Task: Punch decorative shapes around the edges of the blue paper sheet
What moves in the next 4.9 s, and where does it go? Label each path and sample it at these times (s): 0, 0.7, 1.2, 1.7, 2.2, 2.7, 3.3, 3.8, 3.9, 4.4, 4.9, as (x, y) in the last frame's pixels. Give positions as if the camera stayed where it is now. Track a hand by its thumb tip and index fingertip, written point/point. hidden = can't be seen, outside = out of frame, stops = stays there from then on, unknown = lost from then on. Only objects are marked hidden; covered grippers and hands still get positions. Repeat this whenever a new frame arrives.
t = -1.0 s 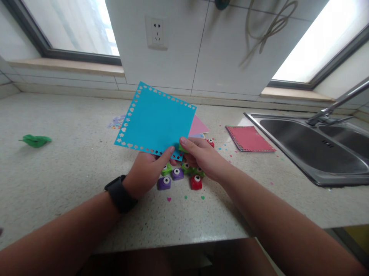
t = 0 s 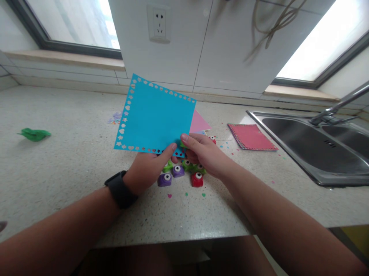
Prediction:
green craft punch: (183, 143) (183, 143) (188, 141) (193, 136) (202, 136) (196, 153) stops
left hand: (176, 145)/(176, 158) (177, 146)/(177, 157) (177, 148)/(177, 158) (174, 143)/(175, 157) (166, 141)/(167, 149) (167, 138)/(167, 151) (168, 140)/(168, 154) (167, 140)/(167, 154) stops
right hand: (180, 134)/(183, 149) (179, 136)/(182, 149) (178, 137)/(179, 148) (192, 124)/(194, 143) (194, 133)/(194, 136) (192, 152)/(194, 152) (191, 156)/(194, 154) (200, 137)/(199, 138) (204, 134)/(202, 133) (208, 143)/(210, 144) (209, 150)/(209, 147)

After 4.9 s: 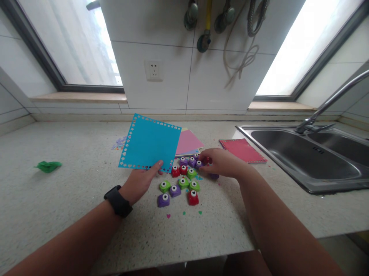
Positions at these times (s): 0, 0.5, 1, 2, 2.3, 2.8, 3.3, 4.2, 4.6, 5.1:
blue paper sheet: (150, 143) (151, 146) (149, 155) (146, 159) (147, 158) (157, 153) (157, 150) (158, 147) stops
purple craft punch: (200, 165) (203, 138) (219, 138) (209, 148) (201, 150) (192, 154) (185, 156) (183, 161) (181, 162) (180, 162)
left hand: (162, 161)/(162, 174) (162, 169)/(165, 171) (158, 181)/(165, 170) (157, 179)/(161, 171) (157, 179)/(162, 172) (164, 179)/(166, 173) (169, 172)/(169, 177) (169, 169)/(165, 181) stops
right hand: (202, 168)/(202, 164) (204, 142)/(204, 136) (210, 150)/(222, 133) (202, 160)/(208, 141) (196, 160)/(196, 144) (190, 153)/(188, 156) (185, 151)/(187, 162) (181, 154)/(175, 159) (178, 156)/(173, 159) (176, 155)/(172, 160)

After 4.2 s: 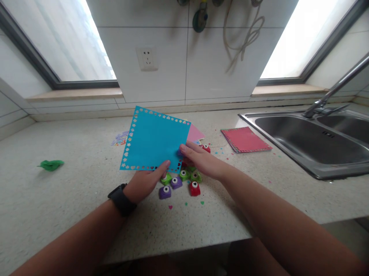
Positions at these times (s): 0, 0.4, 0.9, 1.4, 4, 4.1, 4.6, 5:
blue paper sheet: (156, 140) (154, 140) (154, 140) (154, 140) hidden (150, 140) stops
purple craft punch: (182, 153) (180, 154) (178, 154) (178, 154) (189, 142) (191, 140) (200, 147) (200, 157)
right hand: (179, 145)/(173, 151) (176, 147)/(172, 152) (175, 147)/(171, 152) (175, 147)/(171, 152) (189, 132)/(190, 145) (191, 131)/(191, 144) (192, 150)/(194, 148) (196, 156)/(198, 156)

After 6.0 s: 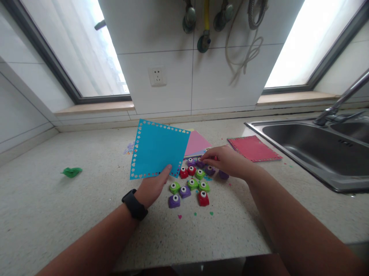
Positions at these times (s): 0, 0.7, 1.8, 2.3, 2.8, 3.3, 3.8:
purple craft punch: (205, 158) (205, 158) (205, 158) (205, 158) (206, 158) (216, 134) (219, 139)
right hand: (204, 161)/(201, 164) (201, 165)/(199, 168) (206, 153)/(202, 152) (211, 151)/(207, 150) (206, 160)/(205, 156) (214, 139)/(217, 134) (208, 152)/(215, 135)

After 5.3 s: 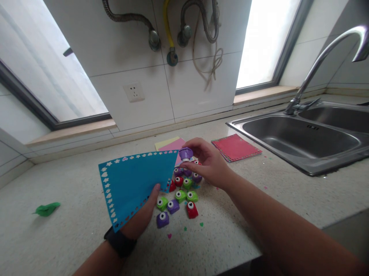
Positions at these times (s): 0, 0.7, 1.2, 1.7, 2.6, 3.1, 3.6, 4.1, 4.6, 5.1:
blue paper sheet: (138, 184) (142, 184) (145, 178) (144, 177) (144, 175) (143, 174) (143, 173) (143, 173) (142, 174) (140, 176)
purple craft punch: (186, 154) (182, 160) (175, 170) (170, 177) (168, 180) stops
left hand: (157, 186)/(149, 179) (159, 187)/(151, 178) (162, 192)/(157, 184) (164, 192)/(158, 176) stops
right hand: (181, 166)/(184, 150) (179, 172)/(176, 156) (173, 168)/(176, 173) (167, 175)/(173, 181) (165, 177)/(167, 182) stops

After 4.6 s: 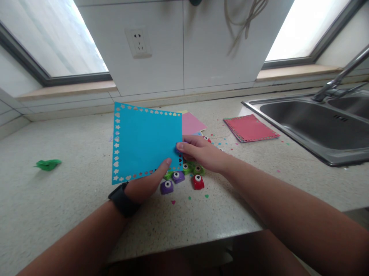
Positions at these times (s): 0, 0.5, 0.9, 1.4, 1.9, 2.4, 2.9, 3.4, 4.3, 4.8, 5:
blue paper sheet: (148, 141) (146, 143) (146, 141) (144, 140) (145, 140) (146, 140) (146, 140) (145, 140) (135, 137) stops
purple craft punch: (179, 147) (179, 148) (183, 142) (198, 136) (202, 139) hidden hidden hidden hidden hidden hidden
red craft punch: (198, 182) (198, 182) (198, 182) (198, 182) (198, 182) (198, 182) (198, 182) (198, 182) (197, 182) (193, 176) (193, 176)
left hand: (171, 160)/(168, 147) (171, 161)/(167, 146) (169, 158)/(168, 162) (166, 155)/(165, 167) (164, 159)/(167, 162) (163, 166)/(166, 157) (164, 160)/(168, 164) (163, 158)/(168, 163) (156, 159)/(160, 152) (157, 156)/(161, 153) (157, 159)/(161, 152)
right hand: (176, 144)/(180, 153) (175, 146)/(178, 153) (180, 137)/(186, 147) (192, 131)/(198, 142) (197, 140)/(198, 138) (199, 141)/(208, 145) (199, 140)/(209, 144) (199, 143)/(207, 145) (197, 191)/(177, 162) (178, 157)/(174, 151) (176, 162)/(178, 155)

